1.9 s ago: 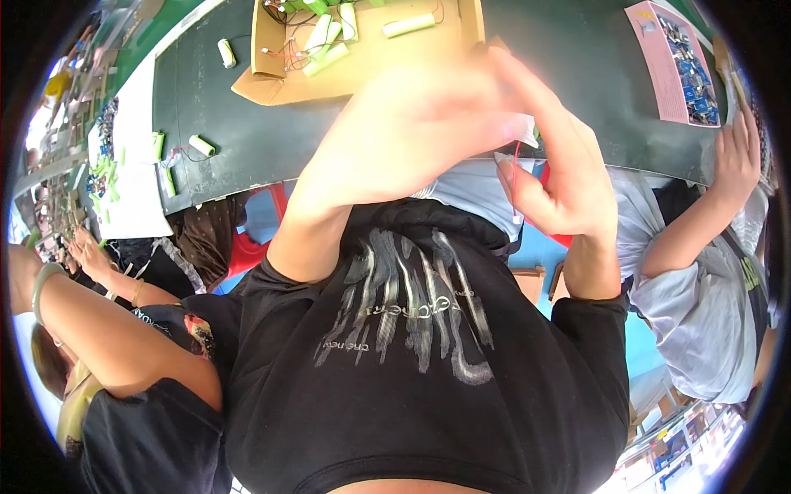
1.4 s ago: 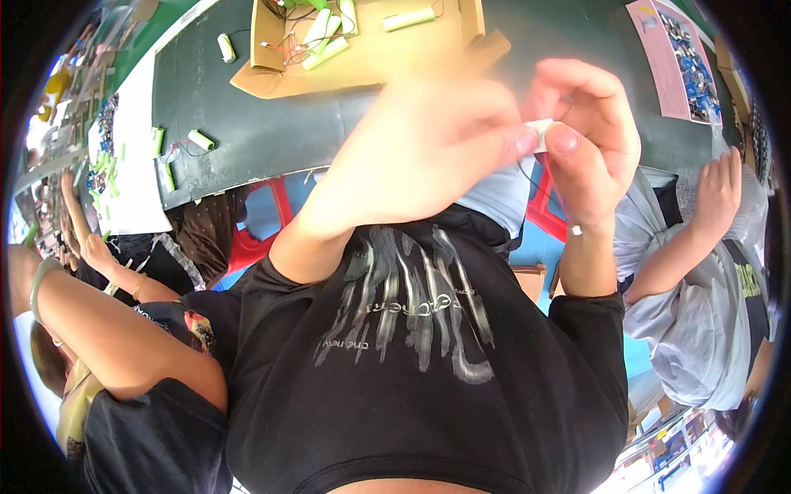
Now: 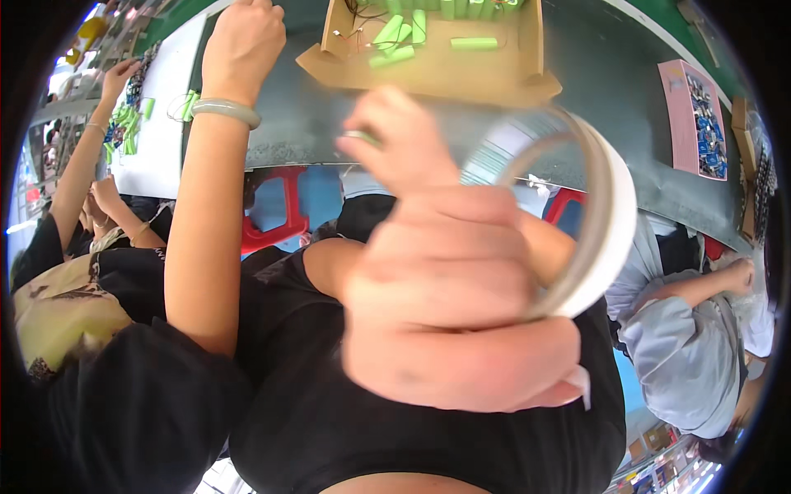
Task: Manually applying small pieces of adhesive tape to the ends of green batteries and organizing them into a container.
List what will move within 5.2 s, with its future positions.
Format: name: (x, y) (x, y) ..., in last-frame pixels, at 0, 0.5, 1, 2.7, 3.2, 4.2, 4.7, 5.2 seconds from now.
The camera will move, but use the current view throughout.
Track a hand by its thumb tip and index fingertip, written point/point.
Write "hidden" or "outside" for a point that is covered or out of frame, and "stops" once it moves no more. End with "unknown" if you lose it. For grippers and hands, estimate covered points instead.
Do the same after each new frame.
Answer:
roll of white tape: (550, 212) (534, 155) (463, 94) (572, 166) (568, 154) (540, 87) (615, 272) (591, 211)
green battery with wires: (361, 136) (295, 84) (295, 84) (295, 84) (295, 84) (295, 84) hidden hidden
green battery with wires: (475, 43) (506, 53) (545, 68) (622, 153) (605, 168) (599, 161) (419, 94) (278, 82)
left hand: (544, 370)/(546, 320) (568, 288)/(565, 237) (454, 98)/(476, 69) (569, 220)/(580, 215) (563, 153)/(567, 164) (551, 136)/(541, 127) (613, 361)/(605, 342) (596, 296)/(601, 277)
right hand: (345, 144)/(349, 126) (451, 54)/(453, 51) (526, 83)/(538, 60) (610, 153)/(612, 132) (589, 202)/(582, 139) (616, 155)/(580, 139) (309, 127)/(302, 109) (446, 67)/(428, 45)

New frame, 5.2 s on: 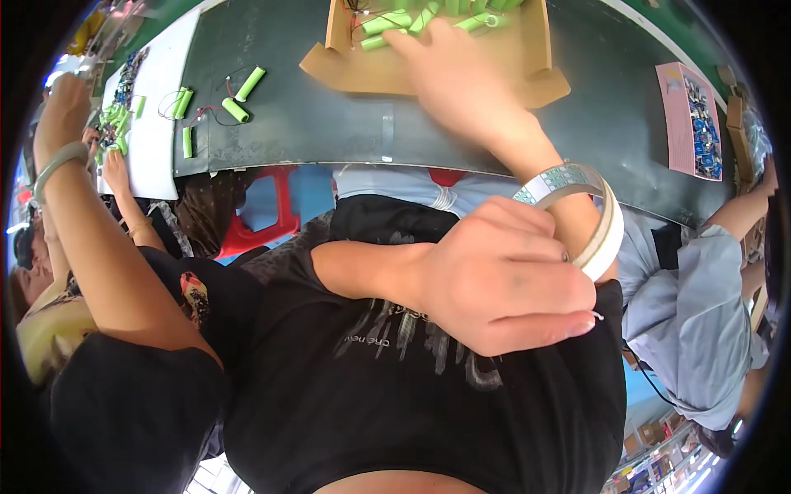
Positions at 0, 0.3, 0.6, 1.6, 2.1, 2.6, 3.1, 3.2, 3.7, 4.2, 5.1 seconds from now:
roll of white tape: (569, 222) (475, 69) (472, 51) (464, 19) (503, 64) (495, 84) (513, 143) (510, 178) (506, 185) (472, 164) (302, 88)
cardboard box of batteries: (435, 37) (439, 33) (492, 43) (563, 66) stops
green battery with wires: hidden hidden hidden (577, 68) (564, 121) (578, 130) (572, 171) (585, 195) (557, 185) (485, 130) (334, 58)
left hand: (569, 315)/(575, 295) (476, 151)/(473, 137) outside (488, 46)/(488, 28) (531, 123)/(531, 89) (525, 150)/(527, 120) (528, 166)/(546, 151) (531, 162)/(544, 153) (545, 171)/(529, 194) (542, 187)/(527, 193) (157, 127)/(237, 36)
right hand: (425, 63)/(407, 41) (418, 60)/(420, 41) (463, 75)/(490, 53) (565, 78)/(560, 47) (549, 140)/(562, 87) (572, 141)/(577, 109) (534, 161)/(546, 139) (546, 161)/(559, 147) (544, 250)/(543, 132) (562, 178)/(549, 145) (326, 42)/(325, 12)

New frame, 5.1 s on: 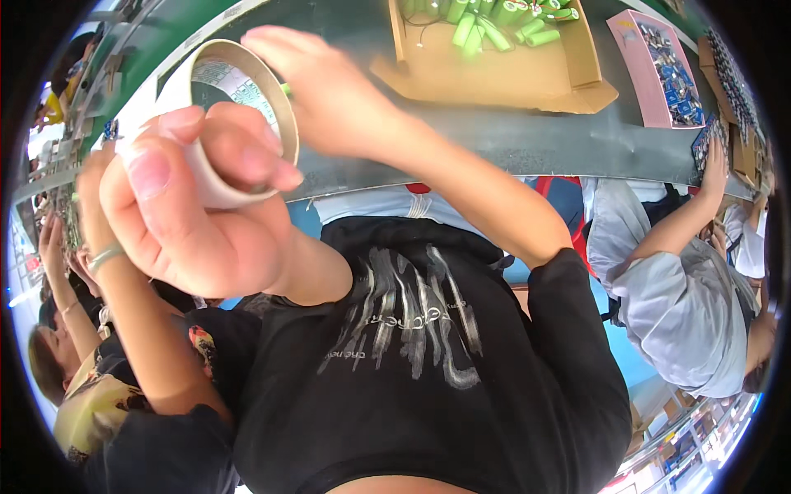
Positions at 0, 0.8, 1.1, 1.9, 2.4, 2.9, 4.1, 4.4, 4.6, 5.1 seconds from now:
roll of white tape: (231, 123) (368, 56) (376, 49) (413, 63) (441, 89) (456, 132) (435, 69) (256, 118) (268, 91) (392, 64)
green battery with wires: (287, 90) (274, 59) stops
green battery with wires: hidden (459, 26) outside (497, 120) (601, 94) (523, 115) (555, 133) (315, 60) (307, 60) (288, 62)
left hand: (127, 180)/(169, 96) (354, 54)/(374, 28) (376, 44)/(392, 26) (448, 93)/(427, 59) (454, 119)/(444, 35) (459, 112)/(470, 111) (427, 98)/(417, 84) (163, 227)/(177, 181) (204, 158)/(184, 99) (383, 84)/(363, 12)
right hand: (269, 77)/(262, 50) (487, 26)/(482, 9) outside (492, 130)/(486, 105) (565, 102)/(553, 46) (497, 169)/(486, 100) (562, 119)/(522, 112) (298, 64)/(286, 42) (448, 33)/(439, 22) (496, 57)/(487, 49)

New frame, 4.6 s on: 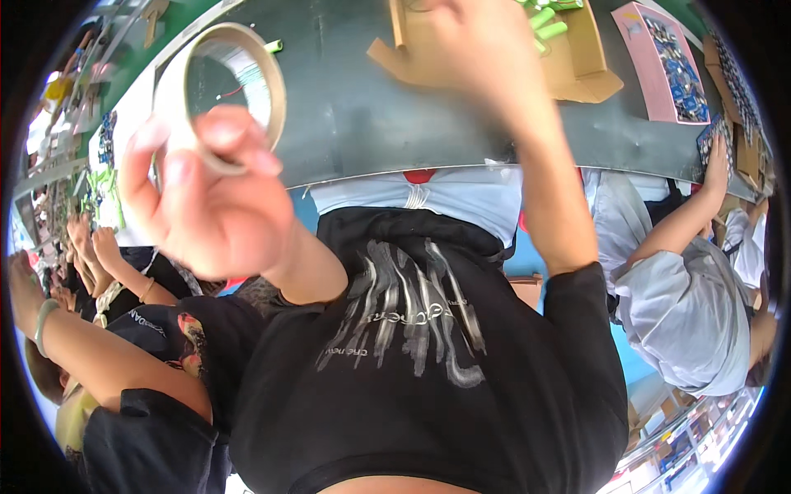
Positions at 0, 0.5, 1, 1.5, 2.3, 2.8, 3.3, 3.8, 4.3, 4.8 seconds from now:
roll of white tape: (222, 99) (348, 56) (426, 82) (383, 87) (248, 124) (309, 85) (383, 102) (406, 97) (447, 148) hidden
green battery with wires: (253, 68) (245, 88) stops
green battery with wires: hidden hidden (547, 115) (505, 131) hidden hidden (251, 56) stops
green battery with wires: hidden hidden hidden (529, 40) (529, 40) (534, 52) (512, 58) (472, 128) (531, 130) hidden
left hand: (170, 167)/(146, 119) (338, 77)/(318, 7) (424, 107)/(435, 69) (468, 145)/(469, 148) (166, 271)/(194, 201) (238, 129)/(254, 102) (376, 125)/(383, 102) (417, 144)/(397, 99) (447, 160)/(462, 141) (467, 163)/(469, 168)
right hand: (428, 18)/(419, 7) (481, 40)/(471, 33) (462, 110)/(450, 77) (468, 184)/(438, 83) (298, 89)/(295, 82) (550, 57)/(546, 36) (515, 84)/(502, 50) (452, 159)/(447, 115) (461, 156)/(474, 114) (495, 192)/(455, 119)

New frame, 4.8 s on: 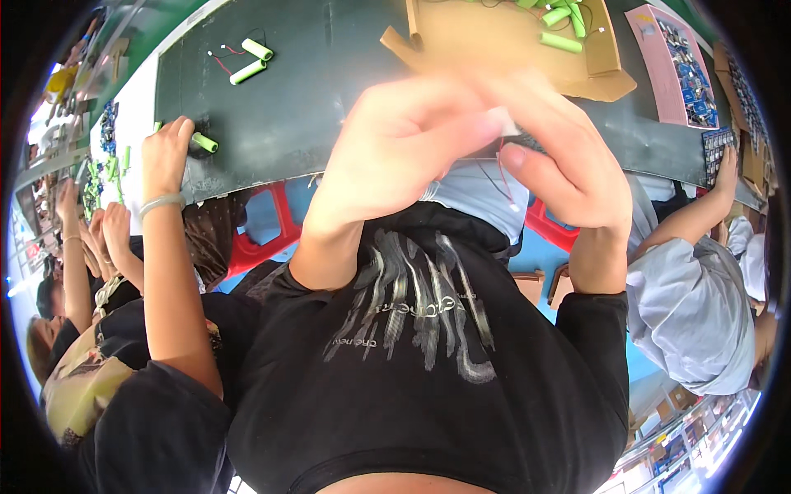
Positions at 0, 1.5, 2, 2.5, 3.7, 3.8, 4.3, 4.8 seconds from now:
roll of white tape: hidden (247, 107) (399, 58) (467, 14) hidden hidden hidden hidden
green battery with wires: (561, 42) (561, 42) (559, 37) (557, 32) (557, 52) (553, 54) (564, 68) (571, 54)
left hand: (487, 124)/(489, 131) (141, 206)/(183, 146) (386, 84)/(389, 6) (465, 27)/outside (494, 66)/(508, 58) (500, 65)/(511, 61) (527, 83)/(529, 79) (530, 72)/(535, 70)
right hand: (516, 158)/(474, 79) (268, 70)/(264, 42) (544, 48)/(537, 21) (518, 41)/outside (567, 97)/(524, 8) (562, 102)/(520, 11) (546, 72)/(530, 12) (576, 53)/outside

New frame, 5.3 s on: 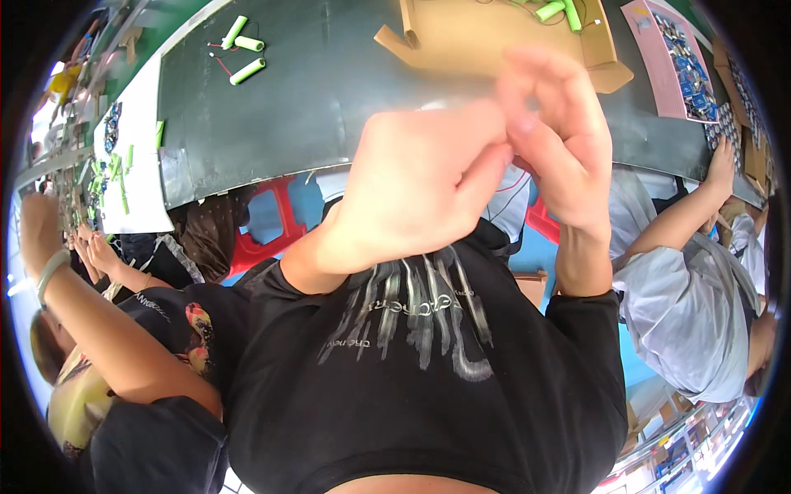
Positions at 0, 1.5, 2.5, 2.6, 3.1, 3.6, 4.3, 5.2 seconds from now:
roll of white tape: (445, 109) (434, 56) (411, 95) (418, 102) (422, 128) (461, 125) (424, 123) (376, 122)
green battery with wires: hidden (543, 30) (491, 221) (530, 142) (491, 147) (512, 151) (425, 162) (486, 162)
left hand: (501, 147)/(499, 139) (427, 104)/(411, 2) (408, 135)/(436, 97) (400, 137)/(431, 114) (410, 124)/(442, 112) (439, 163)/(469, 155) (379, 123)/(409, 121) (369, 132)/(401, 127)
right hand: (517, 115)/(511, 50) (556, 29)/(547, 10) (437, 152)/(440, 135) (461, 147)/(462, 101) (470, 146)/(473, 113) (463, 161)/(513, 114) (570, 110)/(531, 99) (473, 203)/(470, 129)

